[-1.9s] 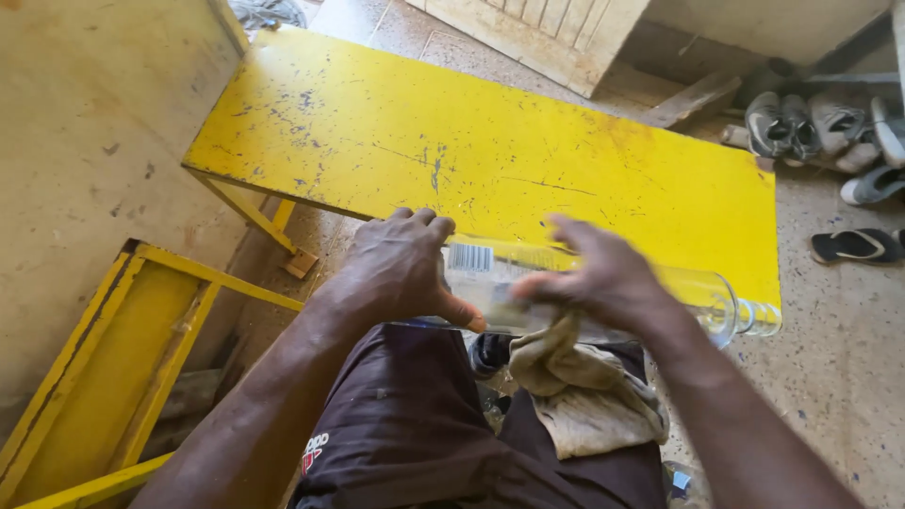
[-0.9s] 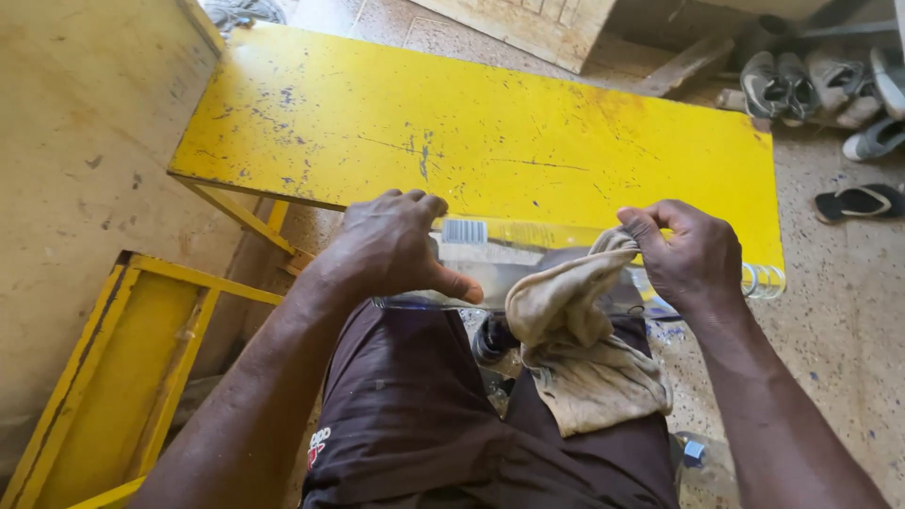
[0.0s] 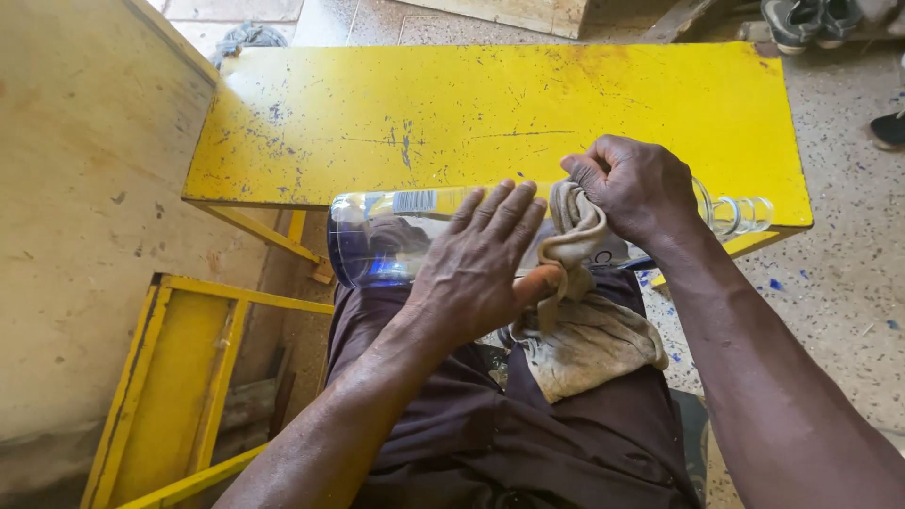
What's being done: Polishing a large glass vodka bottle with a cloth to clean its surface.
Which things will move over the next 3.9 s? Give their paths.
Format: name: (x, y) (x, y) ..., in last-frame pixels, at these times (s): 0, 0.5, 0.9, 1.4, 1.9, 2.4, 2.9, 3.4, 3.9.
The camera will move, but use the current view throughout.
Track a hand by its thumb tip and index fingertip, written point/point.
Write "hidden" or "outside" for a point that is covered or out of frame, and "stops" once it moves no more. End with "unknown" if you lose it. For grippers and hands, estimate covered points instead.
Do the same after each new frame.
large clear glass vodka bottle with blue base: (537, 230) (536, 232) (539, 232) (528, 234) (535, 231) (539, 229) (534, 242) (537, 236) (537, 252)
beige polishing cloth: (580, 311) (571, 307) (577, 311) (576, 314) (592, 294) (580, 262) (178, 271) (539, 181) (246, 234)
left hand: (554, 267)/(534, 203) (392, 193)/(379, 199) (544, 257)/(529, 190) (511, 251)/(476, 190) (581, 315)/(599, 252) (552, 244)/(550, 233) (77, 226)/(88, 217) (563, 216)/(527, 164) (237, 142)/(218, 178)
right hand: (571, 152)/(585, 171) (572, 151)/(582, 175) (566, 164)/(590, 185) (555, 162)/(579, 183) (567, 150)/(587, 180) (578, 171)/(589, 194) (569, 184)/(581, 211) (578, 181)/(581, 204) (576, 202)/(581, 198)

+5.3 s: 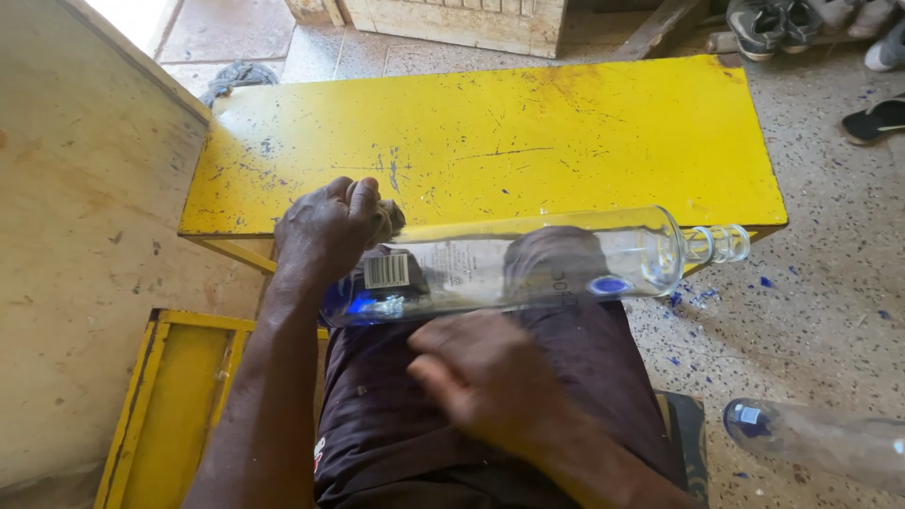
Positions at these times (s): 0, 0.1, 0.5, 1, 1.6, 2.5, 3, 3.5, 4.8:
large clear glass vodka bottle with blue base: (520, 264) (518, 263) (527, 265) (499, 271) (501, 264) (507, 275) (500, 268) (493, 273) (487, 277)
beige polishing cloth: (385, 219) (386, 221) (391, 215) (423, 210) (463, 205) (534, 214) (580, 221) (404, 210) (538, 205)
left hand: (372, 178)/(366, 211) (375, 178)/(367, 211) (395, 179)/(380, 205) (592, 209)/(570, 213) (459, 213)/(456, 212) (356, 214)/(348, 224) (614, 266)/(602, 246) (416, 214)/(417, 232) (532, 240)/(528, 242)
right hand: (416, 367)/(413, 346) (496, 319)/(492, 302) (720, 227)/(715, 214) (617, 204)/(606, 206) (643, 221)/(631, 209) (645, 241)/(637, 216) (655, 237)/(641, 215) (635, 225)/(622, 209) (615, 201)/(618, 230)

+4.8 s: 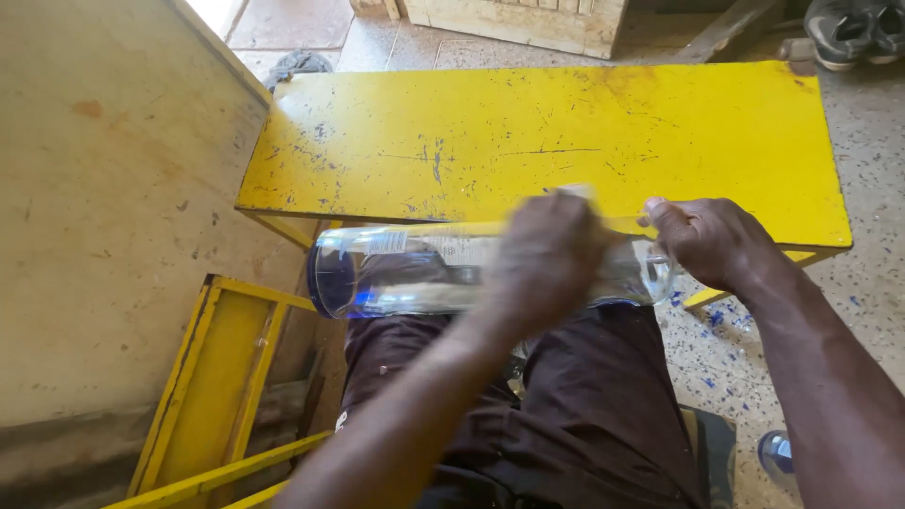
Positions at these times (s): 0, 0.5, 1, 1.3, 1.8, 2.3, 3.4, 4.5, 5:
large clear glass vodka bottle with blue base: (516, 269) (509, 265) (519, 254) (493, 251) (507, 249) (519, 257) (501, 309) (514, 311) (499, 312)
beige polishing cloth: (574, 198) (445, 193) (458, 199) (319, 215) (368, 194) (386, 197) (315, 244) (370, 261) (308, 286)
left hand: (565, 232)/(560, 234) (482, 211)/(470, 192) (495, 233)/(478, 223) (379, 217)/(382, 220) (394, 200)/(392, 194) (402, 197)/(389, 207) (320, 238)/(324, 248) (385, 263)/(382, 262) (291, 270)/(296, 277)
right hand: (654, 200)/(654, 231) (647, 193)/(665, 253) (664, 199)/(644, 232) (625, 192)/(618, 231) (649, 195)/(641, 232) (658, 204)/(647, 234) (709, 276)/(676, 287) (714, 282)/(704, 289) (666, 302)/(676, 267)

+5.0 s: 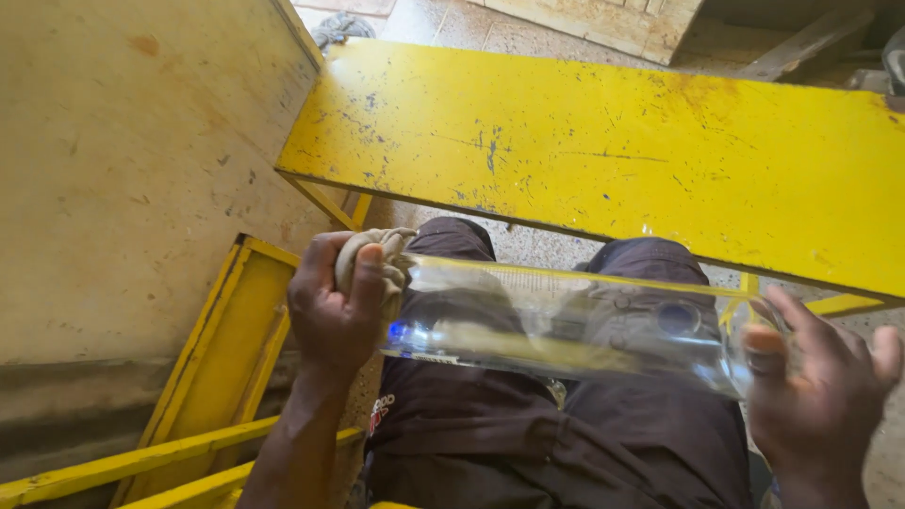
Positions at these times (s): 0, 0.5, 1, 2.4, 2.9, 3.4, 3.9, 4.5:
large clear glass vodka bottle with blue base: (580, 322) (581, 306) (591, 293) (592, 193) (592, 291) (593, 294) (576, 300) (580, 302)
beige polishing cloth: (379, 264) (344, 250) (328, 278) (122, 209) (313, 262) (475, 271) (336, 223) (330, 245)
left hand: (367, 246)/(366, 253) (310, 232)/(349, 228) (303, 272)/(356, 249) (39, 225)/(157, 150) (293, 243)/(342, 240) (470, 284)/(446, 271) (349, 212)/(359, 200) (323, 253)/(349, 229)
right hand: (770, 341)/(770, 301) (802, 287)/(843, 294) (863, 264)/(819, 262) outside/(879, 110) (800, 240)/(810, 259) (792, 268)/(805, 279) (790, 272)/(793, 281) (780, 288)/(817, 242)

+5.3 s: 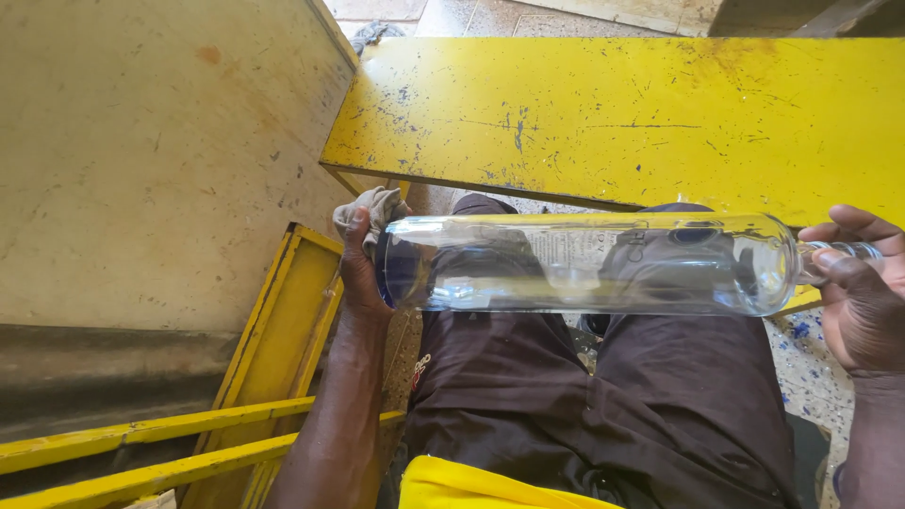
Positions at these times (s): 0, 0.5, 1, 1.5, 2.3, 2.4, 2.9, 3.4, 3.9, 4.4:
large clear glass vodka bottle with blue base: (608, 263) (617, 251) (604, 240) (601, 239) (606, 238) (607, 243) (557, 258) (577, 266) stops
beige polishing cloth: (369, 213) (383, 211) (368, 212) (451, 226) (406, 287) (403, 292) (410, 258) (413, 244) (413, 241) (418, 259)
left hand: (362, 209)/(391, 199) (387, 206)/(401, 207) (380, 214)/(371, 201) (444, 225)/(424, 219) (393, 256)/(428, 282) (384, 259)/(424, 275) (415, 266)/(421, 259) (424, 259)/(423, 254) (426, 247)/(436, 240) (435, 270)/(438, 266)
right hand: (821, 256)/(838, 215) (806, 198)/(790, 167) (544, 181)/(597, 223) (543, 185)/(586, 220) (553, 188)/(591, 218) (552, 192)/(590, 224) (500, 288)/(508, 207) (526, 278)/(512, 208) (528, 273)/(521, 200) (529, 280)/(521, 202)

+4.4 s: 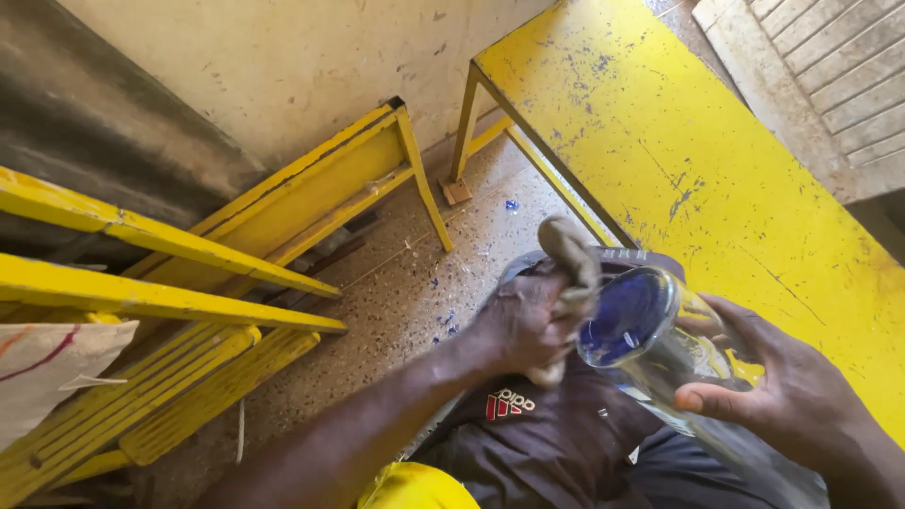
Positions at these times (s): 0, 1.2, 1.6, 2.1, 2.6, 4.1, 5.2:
beige polishing cloth: (568, 283) (509, 376) (523, 354) (570, 336) (570, 335) (542, 393) (518, 404)
left hand: (585, 313)/(580, 304) (524, 306)/(502, 335) (538, 319)/(528, 317) (572, 341)/(583, 342) (569, 337)/(580, 333) (546, 381)/(590, 325) (557, 346)/(605, 282)

